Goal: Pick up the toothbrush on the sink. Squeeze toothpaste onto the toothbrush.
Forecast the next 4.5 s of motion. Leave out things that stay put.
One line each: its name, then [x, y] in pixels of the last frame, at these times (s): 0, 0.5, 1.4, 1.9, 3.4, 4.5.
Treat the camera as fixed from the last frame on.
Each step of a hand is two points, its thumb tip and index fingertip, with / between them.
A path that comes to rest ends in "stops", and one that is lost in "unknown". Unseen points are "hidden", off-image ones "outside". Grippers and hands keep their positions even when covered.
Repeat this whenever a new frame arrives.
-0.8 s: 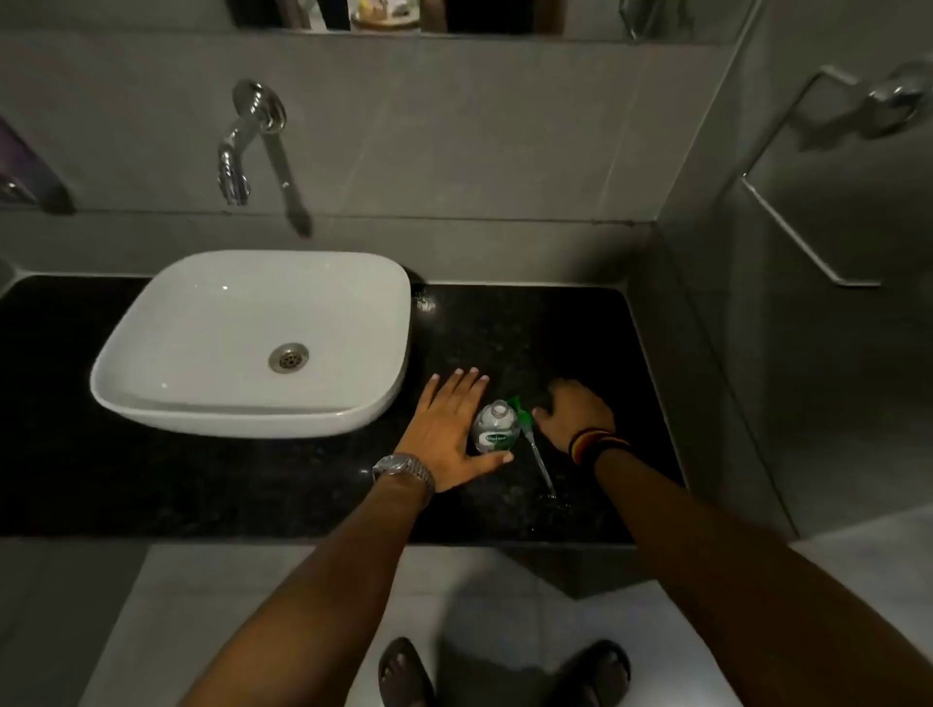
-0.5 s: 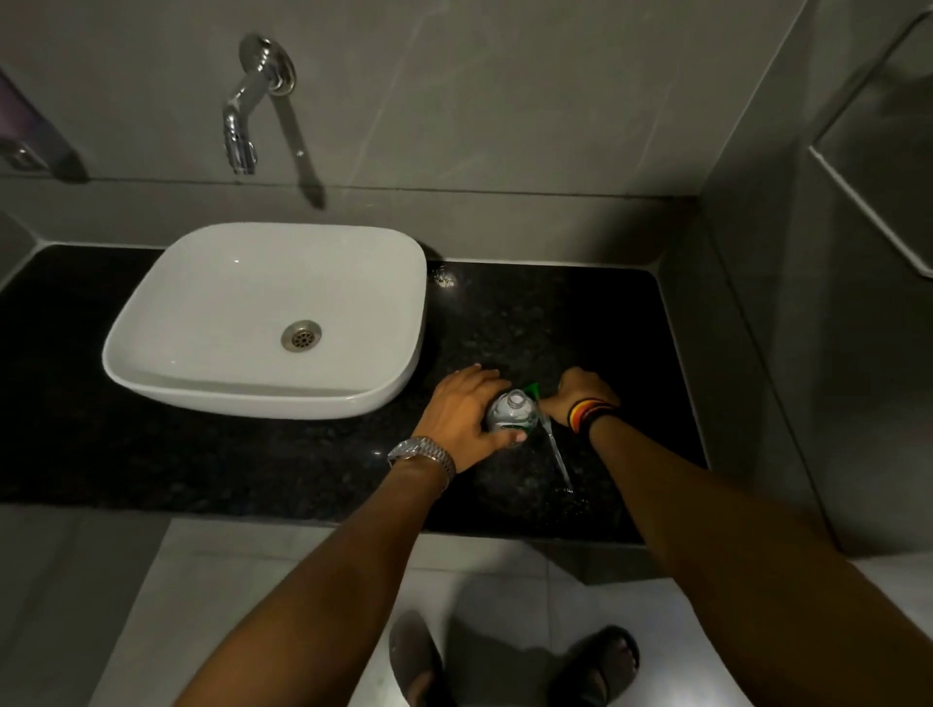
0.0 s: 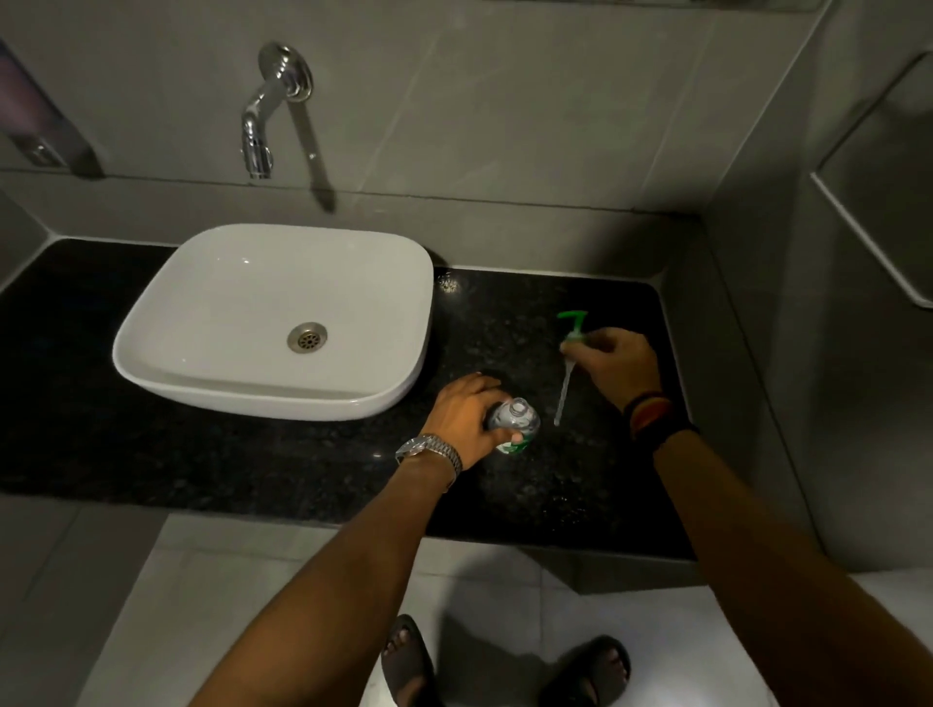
green soap pump with dip tube: [573, 343] [557, 350] [518, 398] stops
right hand: [560, 346]/[572, 355] [547, 356]/[557, 351] [506, 410]/[533, 408] [499, 408]/[531, 400] [499, 419]/[522, 395] [507, 423]/[528, 391]

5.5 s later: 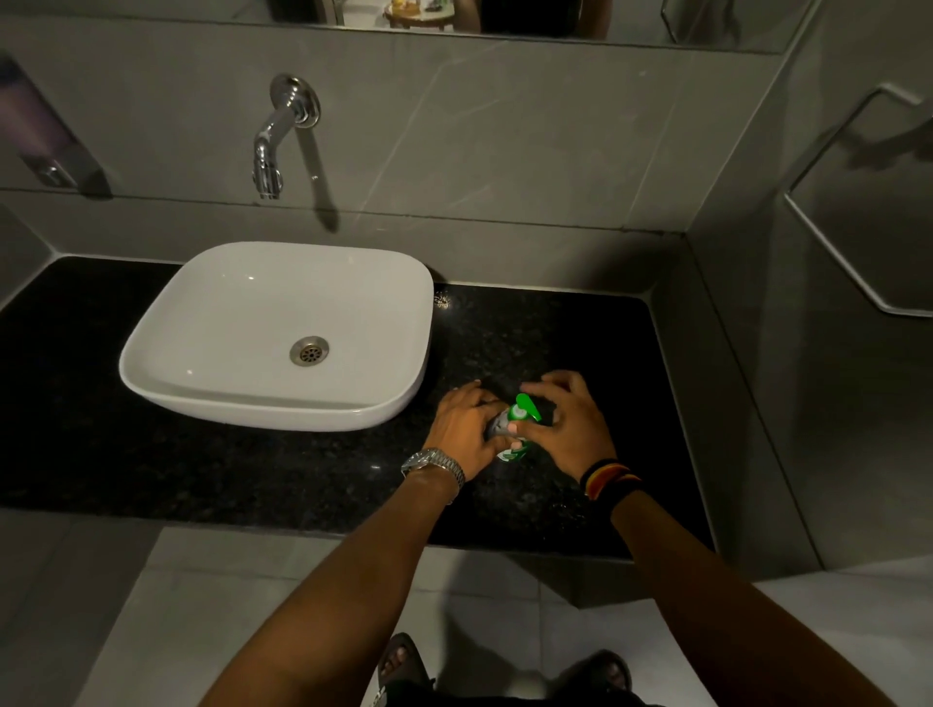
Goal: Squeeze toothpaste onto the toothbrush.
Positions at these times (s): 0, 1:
right hand: [508, 428]/[523, 394] [524, 412]/[536, 425]

